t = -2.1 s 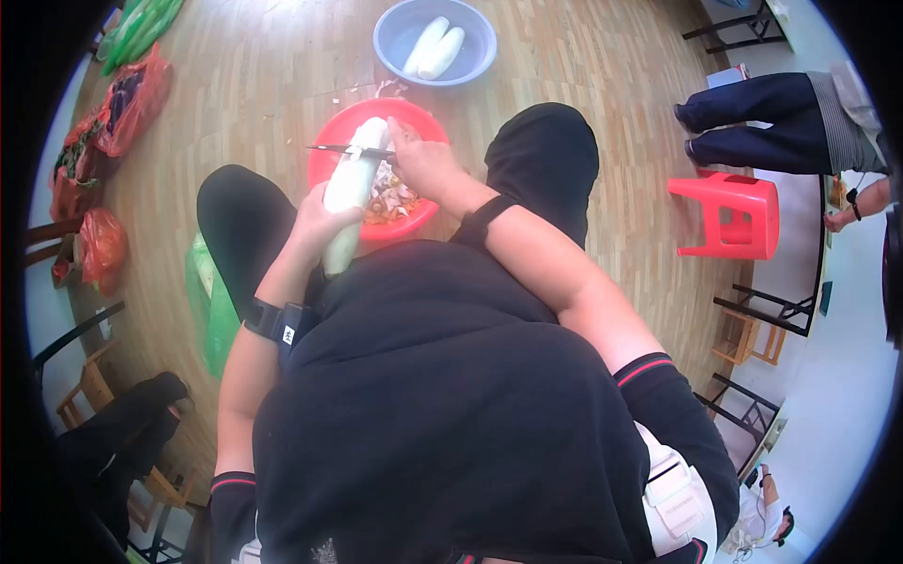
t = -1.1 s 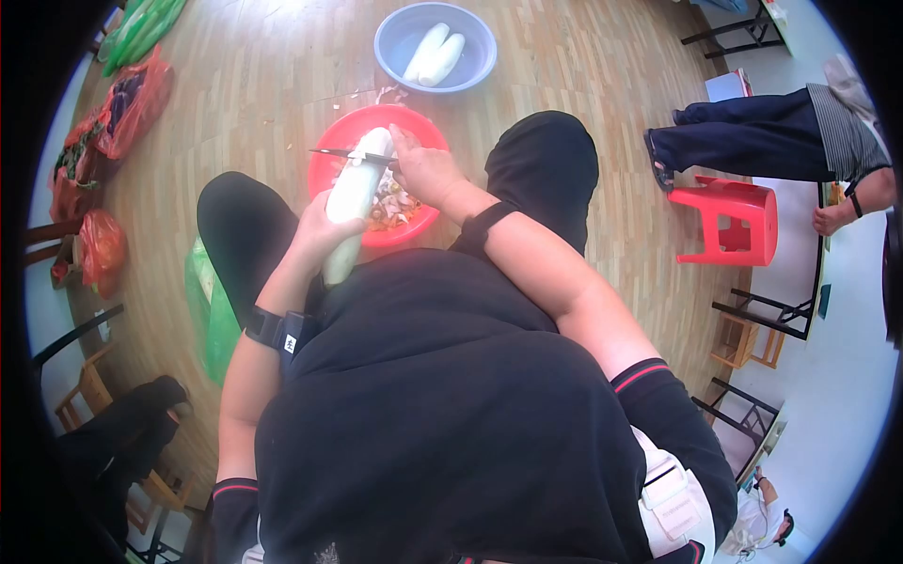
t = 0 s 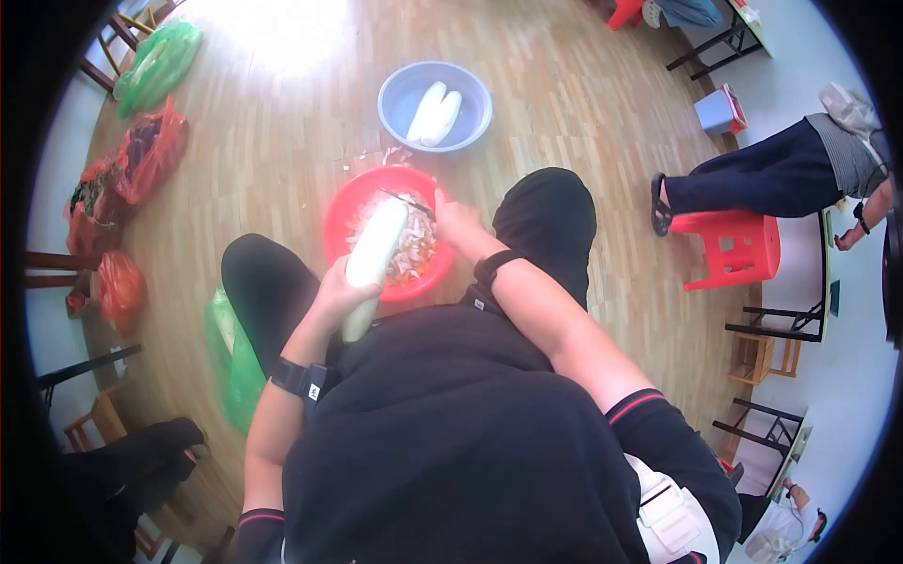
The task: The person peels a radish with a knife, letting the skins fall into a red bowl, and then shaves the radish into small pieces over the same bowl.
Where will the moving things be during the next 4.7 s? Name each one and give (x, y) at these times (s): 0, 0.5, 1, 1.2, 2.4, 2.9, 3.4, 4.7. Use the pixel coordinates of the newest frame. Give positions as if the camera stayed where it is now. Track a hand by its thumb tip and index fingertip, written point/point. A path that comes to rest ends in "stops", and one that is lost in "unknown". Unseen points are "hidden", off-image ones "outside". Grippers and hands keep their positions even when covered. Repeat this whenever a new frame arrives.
long white radish: (371, 265) (373, 263) (376, 265) (374, 264) (374, 242) (367, 243) (351, 265) (332, 269)
knife with brown handle: (423, 209) (425, 216) (421, 217) (416, 231) (421, 155) (402, 176) (392, 191) (812, 207)
left hand: (377, 284)/(368, 264) (381, 286)/(371, 261) (382, 286)/(372, 263) (382, 286)/(373, 262) (377, 278)/(375, 249) (374, 274)/(370, 249) (353, 291)/(351, 272) (337, 285)/(338, 275)
right hand: (432, 219)/(442, 189) (426, 233)/(438, 222) (434, 228)/(438, 198) (438, 236)/(433, 203) (410, 182)/(405, 176) (415, 190)/(424, 150) (405, 208)/(401, 180) (840, 240)/(747, 10)

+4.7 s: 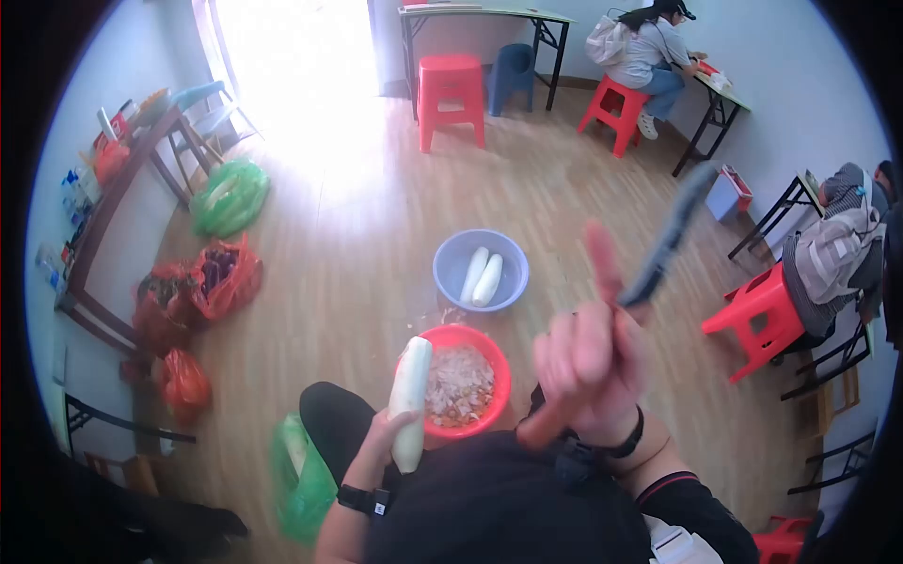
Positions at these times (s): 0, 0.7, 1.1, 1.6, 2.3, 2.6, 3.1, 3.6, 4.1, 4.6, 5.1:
long white radish: (409, 402) (412, 405) (413, 406) (412, 388) (429, 386) stops
knife with brown handle: (621, 307) (708, 467) (729, 442) (489, 333) (440, 387) (440, 389) (442, 381) (452, 359) (439, 393) stops
left hand: (414, 413)/(413, 407) (417, 414)/(416, 412) (418, 415)/(418, 414) (416, 393)/(420, 390) (441, 395)/(439, 390) (443, 396)/(440, 389) (442, 398)/(439, 389) (439, 397)/(438, 389) (441, 400)/(437, 395) stops
right hand: (631, 315)/(589, 228) (751, 502)/(791, 283) (763, 474)/(803, 264) (483, 336)/(484, 318) (455, 393)/(461, 388) (454, 391)/(461, 387) (459, 380)/(463, 374) (467, 371)/(475, 363) (453, 396)/(460, 391) stops

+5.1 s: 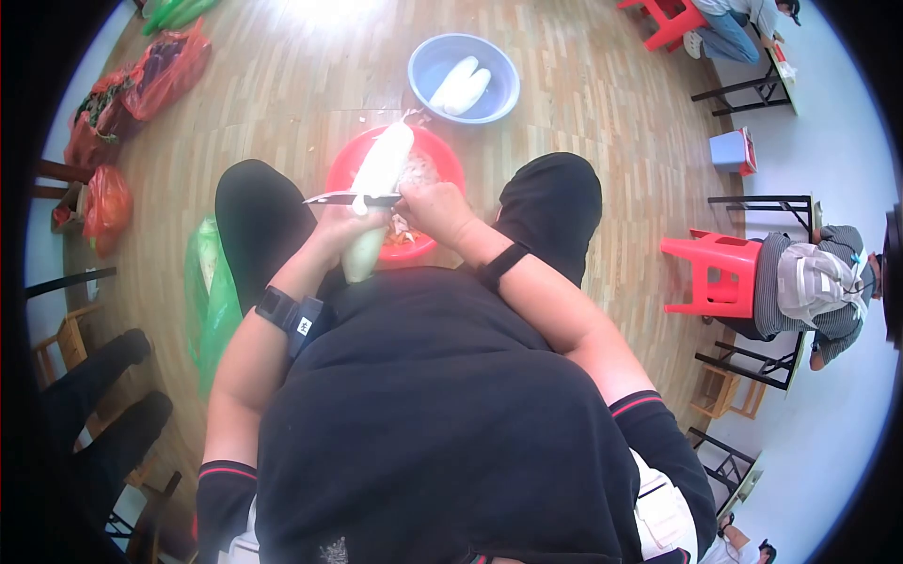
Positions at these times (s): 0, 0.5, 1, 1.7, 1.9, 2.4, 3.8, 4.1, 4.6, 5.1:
knife with brown handle: (381, 200) (389, 193) (394, 195) (392, 191) (389, 193) (402, 174) (409, 163) (405, 164) (413, 165) (418, 161)
right hand: (399, 209)/(407, 203) (404, 199)/(419, 192) (410, 198)/(419, 193) (409, 200)/(418, 197) (406, 201)/(414, 197) (416, 182)/(424, 175) (423, 182)/(435, 175) (421, 179)/(432, 173) (431, 171)/(441, 169) (431, 178)/(440, 173)

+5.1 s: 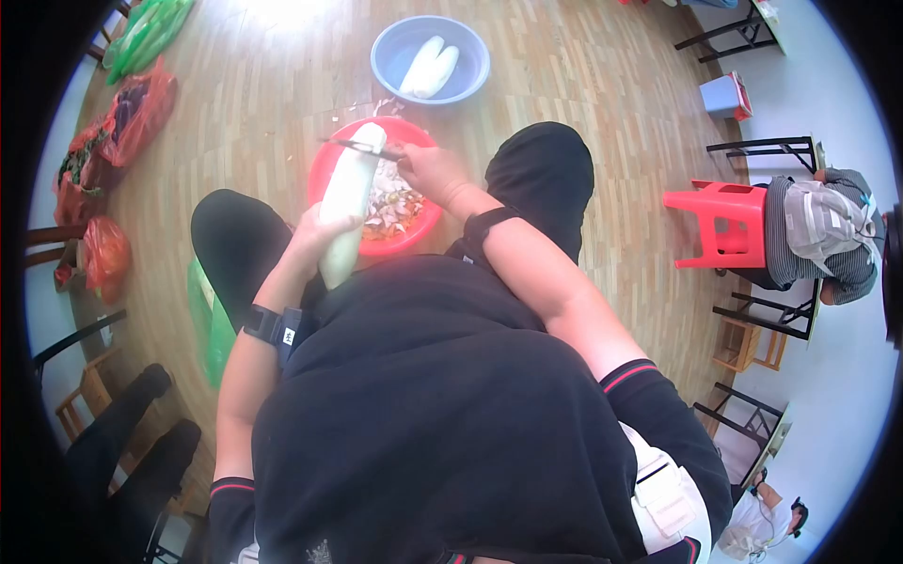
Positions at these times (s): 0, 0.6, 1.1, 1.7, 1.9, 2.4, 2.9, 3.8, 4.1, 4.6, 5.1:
knife with brown handle: (384, 154) (358, 193) (357, 192) (366, 179) (375, 170) (401, 155) (364, 179) (367, 163) (376, 154) (386, 147) (375, 152)
right hand: (399, 168)/(408, 161) (374, 196)/(384, 190) (372, 197)/(384, 190) (381, 188)/(395, 176) (388, 181)/(398, 167) (392, 176)/(392, 184) (381, 189)/(389, 185) (384, 175)/(395, 164) (392, 162)/(404, 157) (397, 166)/(401, 159) (392, 164)/(395, 148)

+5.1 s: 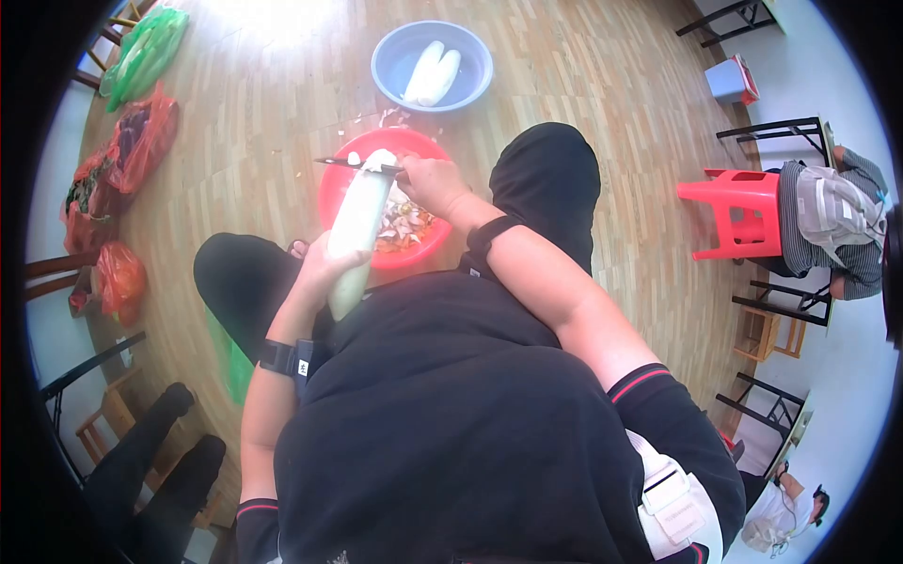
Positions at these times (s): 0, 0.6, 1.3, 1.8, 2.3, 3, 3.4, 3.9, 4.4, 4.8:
knife with brown handle: (382, 169) (402, 157) (359, 207) (355, 225) (365, 209) (401, 178) (399, 190) (408, 174) (360, 217) (357, 213)
left hand: (365, 253)/(362, 234) (362, 264)/(358, 242) (365, 237)/(356, 227) (367, 231)/(357, 218) (370, 236)/(362, 217) stops
right hand: (400, 181)/(402, 163) (414, 171)/(425, 171) (381, 215)/(387, 208) (378, 228)/(386, 219) (383, 213)/(393, 204) (398, 198)/(407, 198) (394, 203)/(407, 209) (405, 178)/(408, 192) (378, 228)/(387, 214) (376, 228)/(384, 215)

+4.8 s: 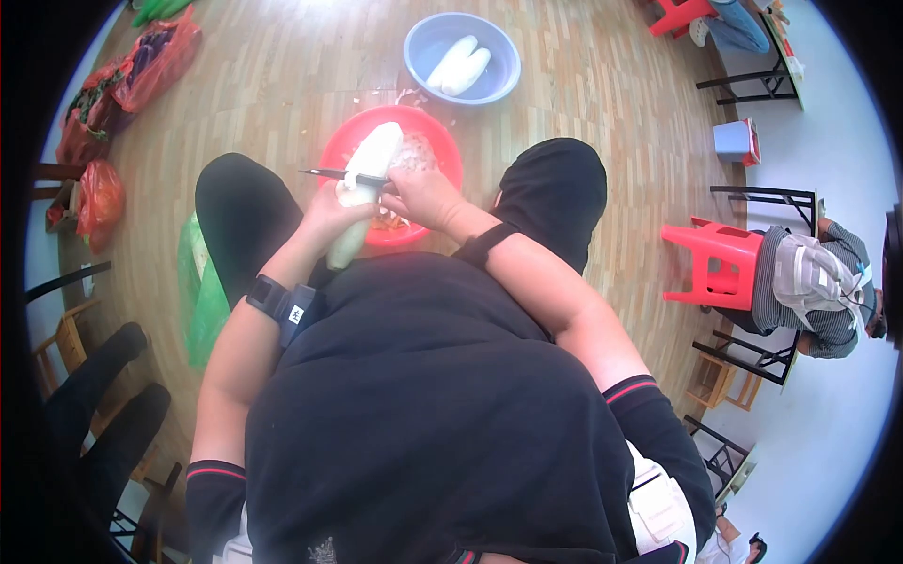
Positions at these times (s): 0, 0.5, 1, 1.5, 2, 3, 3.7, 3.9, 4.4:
knife with brown handle: (368, 179) (405, 150) (362, 187) (360, 189) (375, 180) (388, 168) (391, 178) (371, 187) (404, 166)
left hand: (376, 210)/(371, 194) (377, 214)/(363, 191) (372, 209)/(367, 193) (372, 211)/(364, 190) (374, 210)/(358, 191) (379, 223)/(357, 202) stops
right hand: (384, 198)/(394, 187) (413, 166)/(424, 160) (380, 203)/(392, 193) (378, 205)/(393, 193) (388, 195)/(404, 182) (398, 186)/(414, 178) (392, 195)/(400, 196) (386, 204)/(392, 200) (406, 184)/(417, 181)

